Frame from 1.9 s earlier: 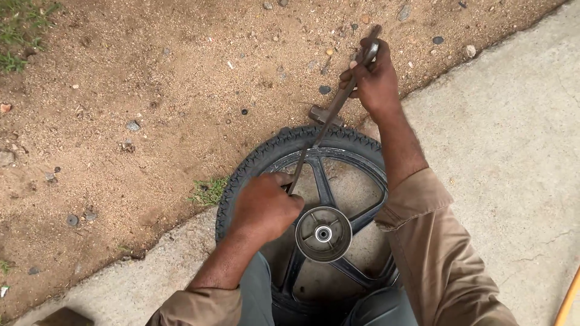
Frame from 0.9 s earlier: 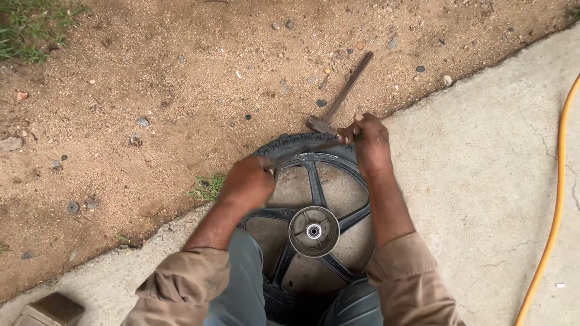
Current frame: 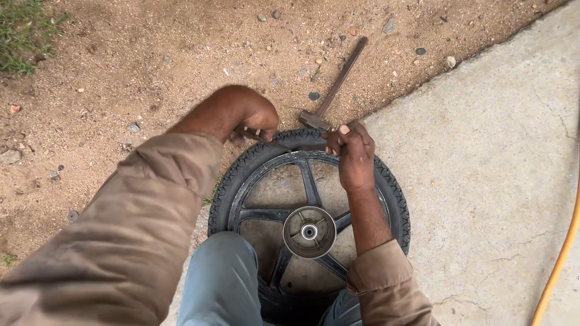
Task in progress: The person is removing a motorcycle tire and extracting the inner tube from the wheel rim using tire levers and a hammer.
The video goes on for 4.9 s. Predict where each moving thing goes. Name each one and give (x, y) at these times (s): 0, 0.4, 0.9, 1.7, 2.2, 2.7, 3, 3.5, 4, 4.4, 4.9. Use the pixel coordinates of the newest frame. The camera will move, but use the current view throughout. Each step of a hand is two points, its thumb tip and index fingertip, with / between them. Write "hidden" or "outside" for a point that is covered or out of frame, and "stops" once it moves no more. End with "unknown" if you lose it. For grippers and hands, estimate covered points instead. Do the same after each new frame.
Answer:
large steel tire lever: (324, 147) (332, 141) (321, 156) (311, 178) (310, 193) (313, 208) (311, 209) (321, 207) (336, 215) (374, 199) (380, 180)
thin steel tire lever: (258, 138) (284, 152) (267, 145) (277, 163) (271, 186) (281, 206) (280, 209) (287, 205) stops
left hand: (269, 136)/(259, 137) (307, 152)/(304, 148) (286, 132)/(284, 146) (295, 149)/(288, 161) (299, 206)/(285, 206) (305, 254)/(296, 248) (302, 246)/(280, 217) (310, 243)/(279, 220) (310, 244)/(280, 223) (307, 242)/(279, 220) (310, 240)/(275, 206)
right hand: (345, 127)/(344, 141) (339, 132)/(348, 134) (327, 164)/(329, 156) (316, 192)/(319, 193) (315, 214)/(319, 210) (315, 249)/(325, 228) (315, 247)/(329, 227) (327, 240)/(337, 234) (369, 251)/(371, 232) (400, 234)/(407, 228) (389, 189)/(403, 196)

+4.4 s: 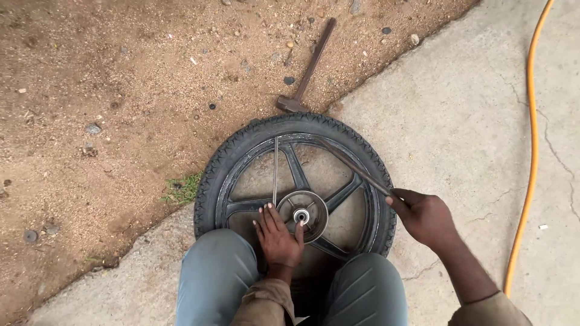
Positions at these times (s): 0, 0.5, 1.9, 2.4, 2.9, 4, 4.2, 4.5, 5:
large steel tire lever: (361, 171) (366, 152) (351, 70) (355, 81) (355, 93) (337, 151) (331, 164) (322, 186) (331, 189)
thin steel tire lever: (275, 190) (275, 187) (264, 178) (270, 187) (279, 199) (277, 193) (277, 186) (272, 193) (272, 192)
left hand: (300, 223)/(269, 206) (305, 219)/(265, 191) (279, 211)/(275, 189) (290, 228)/(280, 196) (313, 232)/(280, 210) (328, 236)/(279, 204) (326, 226)/(280, 196) (309, 227)/(271, 205) (305, 227)/(271, 205)
right hand: (389, 201)/(394, 195) (376, 159)/(388, 164) (380, 9)/(372, 26) (396, 21)/(382, 38) (392, 36)/(384, 53) (390, 173)/(378, 196) (345, 196)/(347, 213) (339, 234)/(333, 221) (351, 231)/(356, 221)

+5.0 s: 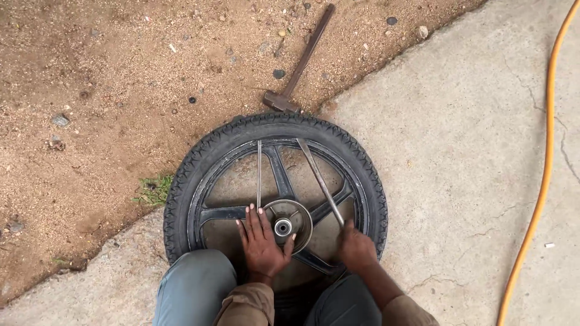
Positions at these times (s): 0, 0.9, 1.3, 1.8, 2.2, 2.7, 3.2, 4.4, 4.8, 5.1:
large steel tire lever: (325, 190) (340, 181) (354, 176) (363, 191) (361, 194) (359, 187) (359, 188) (382, 117) (404, 132) (384, 122)
thin steel tire lever: (259, 195) (256, 196) (254, 194) (254, 193) (254, 190) (252, 184) (249, 180) (246, 196) stops
metal sledge hammer: (304, 60) (304, 60) (304, 60) (304, 60) (304, 60) (304, 60) (304, 60) (304, 60) (306, 57) (363, 93)
left hand: (292, 234)/(258, 209) (289, 233)/(257, 208) (289, 234)/(255, 210) (289, 231)/(254, 208) (270, 201)/(243, 185) (274, 206)/(236, 176) (270, 206)/(232, 175) (353, 129)/(341, 139) (357, 127)/(345, 138) (344, 129)/(331, 140)
right hand: (342, 236)/(349, 226) (364, 212)/(372, 207) (389, 189)/(401, 186) (380, 224)/(395, 238) (373, 217)/(377, 204) (366, 203)/(370, 198) (364, 201)/(366, 199) (363, 80)/(360, 75) (296, 93)/(283, 85) (334, 98)/(335, 93)

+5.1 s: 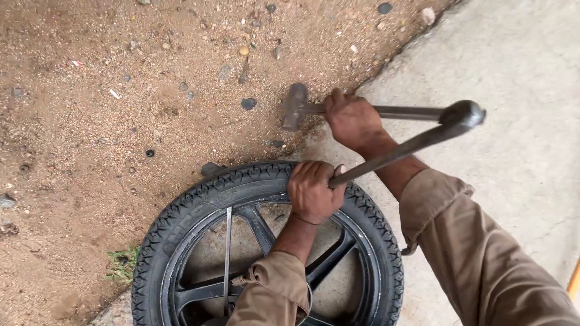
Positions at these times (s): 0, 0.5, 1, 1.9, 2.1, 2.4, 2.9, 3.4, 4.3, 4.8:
large steel tire lever: (394, 155) (369, 130) (375, 112) (361, 92) (367, 95) (366, 93) (364, 92) (363, 90) (376, 105) (375, 103)
metal sledge hammer: (367, 111) (525, 289) outside (510, 123) (558, 105) (530, 80) (513, 72) (526, 63) outside outside
left hand: (344, 167)/(330, 180) (378, 151)/(365, 152) (409, 93)/(389, 95) (389, 81)/(380, 89) (391, 81)/(378, 90) (391, 80)/(378, 91) (388, 81)/(379, 92) (386, 80)/(376, 89) (404, 95)/(390, 104) (399, 98)/(386, 107)
right hand: (334, 115)/(336, 108) (499, 224)/(495, 240) outside (473, 71)/(459, 97) (518, 44)/(505, 71) (487, 16)/(470, 52) (455, 37)/(468, 58) (475, 13)/(478, 22) outside outside

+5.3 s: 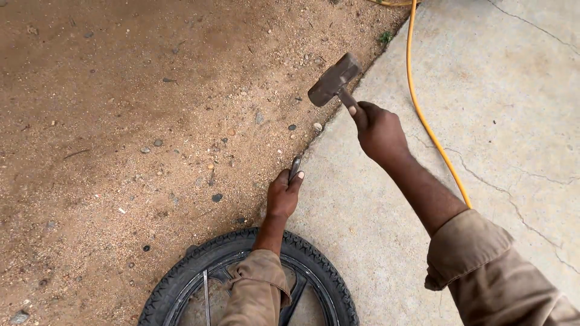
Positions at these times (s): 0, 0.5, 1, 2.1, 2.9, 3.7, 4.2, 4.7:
large steel tire lever: (289, 182) (283, 181) (281, 182) (300, 227) (286, 256) (311, 259) (314, 249) (292, 268)
metal sledge hammer: (370, 129) (343, 205) (338, 214) stops
left hand: (302, 173)/(296, 181) (296, 173)/(291, 177) (293, 178)/(290, 171) (251, 260)/(216, 218) (250, 257)/(214, 216) (253, 251)/(218, 211) (251, 252)/(214, 212) (255, 249)/(231, 223)
right hand: (351, 107)/(357, 107) (320, 203)/(332, 209) (281, 147)/(272, 154) (314, 210)/(318, 229) (298, 270)/(296, 255) (341, 303)/(343, 300) (352, 285)/(355, 276) outside/(320, 320)

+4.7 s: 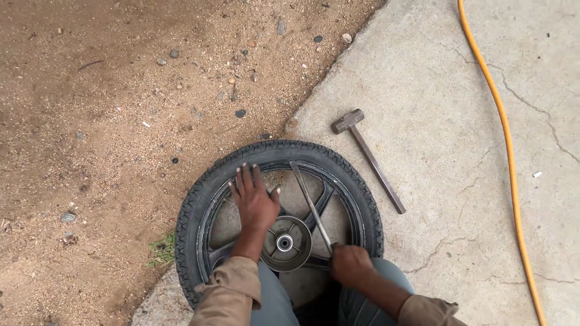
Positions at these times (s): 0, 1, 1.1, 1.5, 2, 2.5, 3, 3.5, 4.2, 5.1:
large steel tire lever: (314, 210) (373, 160) (364, 143) (340, 93) (343, 93) (344, 100) (339, 96) stops
metal sledge hammer: (372, 161) (372, 161) (372, 161) (356, 157) (407, 123) (433, 78) (420, 79) (415, 57) (420, 59) (438, 38)
left hand: (278, 191)/(253, 165) (395, 180)/(395, 148) (400, 130)/(389, 106) (362, 81)/(355, 93) (363, 84)/(356, 92) (361, 92)/(355, 102) (354, 90)/(346, 97) (351, 90)/(344, 98) (350, 94)/(342, 102) (350, 89)/(341, 96)
right hand: (335, 262)/(340, 257) (392, 128)/(396, 129) (392, 94)/(392, 104) (349, 164)/(358, 159) (390, 123)/(397, 128) (413, 85)/(418, 70) (398, 82)/(398, 70) (396, 69)/(395, 58) (399, 44)/(404, 34) (417, 33)/(421, 17)

